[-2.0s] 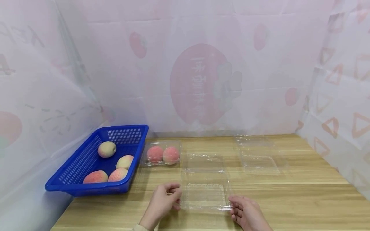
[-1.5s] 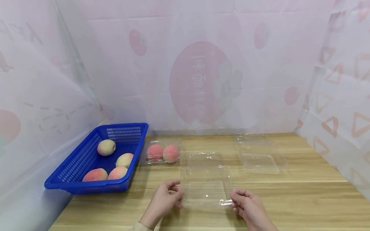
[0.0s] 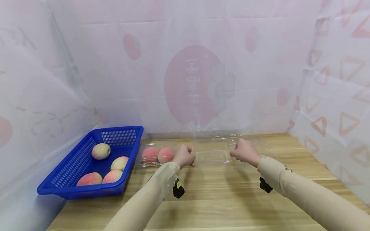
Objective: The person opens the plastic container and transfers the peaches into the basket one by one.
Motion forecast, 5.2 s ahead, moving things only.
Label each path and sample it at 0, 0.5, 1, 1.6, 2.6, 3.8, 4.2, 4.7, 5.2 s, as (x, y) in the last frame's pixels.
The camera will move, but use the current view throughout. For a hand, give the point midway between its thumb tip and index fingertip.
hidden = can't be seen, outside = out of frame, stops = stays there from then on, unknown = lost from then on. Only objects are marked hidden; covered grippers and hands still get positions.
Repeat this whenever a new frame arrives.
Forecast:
clear plastic clamshell container: (157, 154) (157, 154) (157, 154) (157, 154) (158, 154) (162, 154) (167, 151) (170, 148) (175, 152)
pink peach: (150, 155) (150, 155) (150, 155) (150, 155) (150, 154) (155, 154) (158, 151) (161, 148) (166, 151)
pink and yellow peach: (166, 155) (166, 155) (166, 155) (166, 155) (166, 155) (171, 154) (175, 151) (179, 147) (186, 152)
left hand: (184, 156) (188, 159) (183, 151) (150, 164) (137, 162) (142, 161) (146, 160) (148, 157) (151, 163)
right hand: (232, 155) (233, 156) (219, 151) (187, 152) (173, 156) (175, 154) (180, 151) (185, 149) (193, 155)

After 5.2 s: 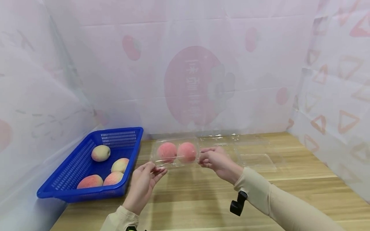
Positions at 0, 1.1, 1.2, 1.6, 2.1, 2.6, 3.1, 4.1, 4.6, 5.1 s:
clear plastic clamshell container: (176, 152) (195, 180) (196, 182) (196, 186) (197, 190) (197, 188) stops
pink peach: (167, 152) (184, 177) (185, 179) (186, 184) stops
pink and yellow peach: (187, 153) (206, 179) (207, 181) (207, 186) (208, 190) (207, 188) stops
left hand: (152, 164) (168, 193) (168, 195) (171, 202) (172, 204) (173, 204) (173, 203) (170, 198) (160, 186) (184, 189)
right hand: (194, 156) (215, 185) (216, 188) (217, 194) (215, 197) (215, 194) (215, 194) (215, 193) (222, 189) (220, 203)

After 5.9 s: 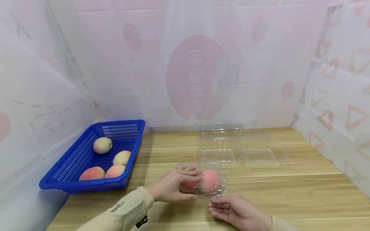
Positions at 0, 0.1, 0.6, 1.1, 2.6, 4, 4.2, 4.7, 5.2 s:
clear plastic clamshell container: (200, 181) (200, 181) (201, 181) (201, 181) (201, 181) (199, 184) (199, 184) (198, 184) (194, 186)
left hand: (194, 187) (195, 186) (195, 186) (195, 186) (194, 186) (190, 184) (190, 184) (188, 183) (188, 172)
right hand: (206, 198) (206, 198) (204, 198) (202, 197) (199, 198) (201, 200) (206, 199) (213, 196) (213, 198)

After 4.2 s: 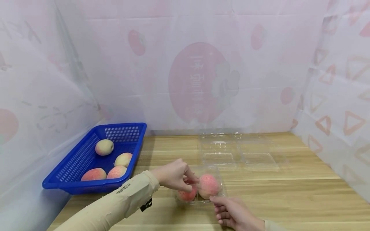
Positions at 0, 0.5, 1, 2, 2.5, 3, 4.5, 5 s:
clear plastic clamshell container: (199, 185) (198, 185) (195, 187) (192, 185) stops
left hand: (190, 186) (188, 184) (188, 174) (170, 141) (171, 164) (177, 177) (183, 191) (183, 191)
right hand: (206, 201) (213, 198) (213, 199) (211, 206) stops

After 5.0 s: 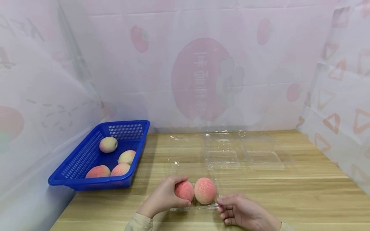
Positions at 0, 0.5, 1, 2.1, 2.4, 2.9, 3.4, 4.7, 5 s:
pink peach: (183, 192) (183, 192) (183, 191) (181, 184) (180, 183) (178, 179) (177, 176) (167, 170) (146, 160)
left hand: (185, 190) (185, 191) (185, 188) (181, 180) (181, 178) (178, 173) (175, 169) (163, 163) (141, 153)

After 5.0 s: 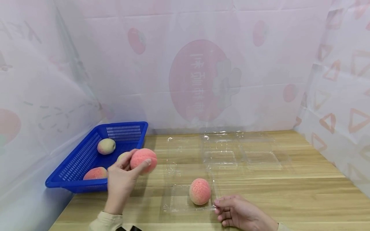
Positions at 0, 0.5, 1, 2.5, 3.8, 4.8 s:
pink peach: (143, 161) (105, 157) (104, 162) (104, 162) (100, 169) (100, 169)
left hand: (138, 154) (100, 149) (101, 153) (103, 154) (92, 153) (142, 149)

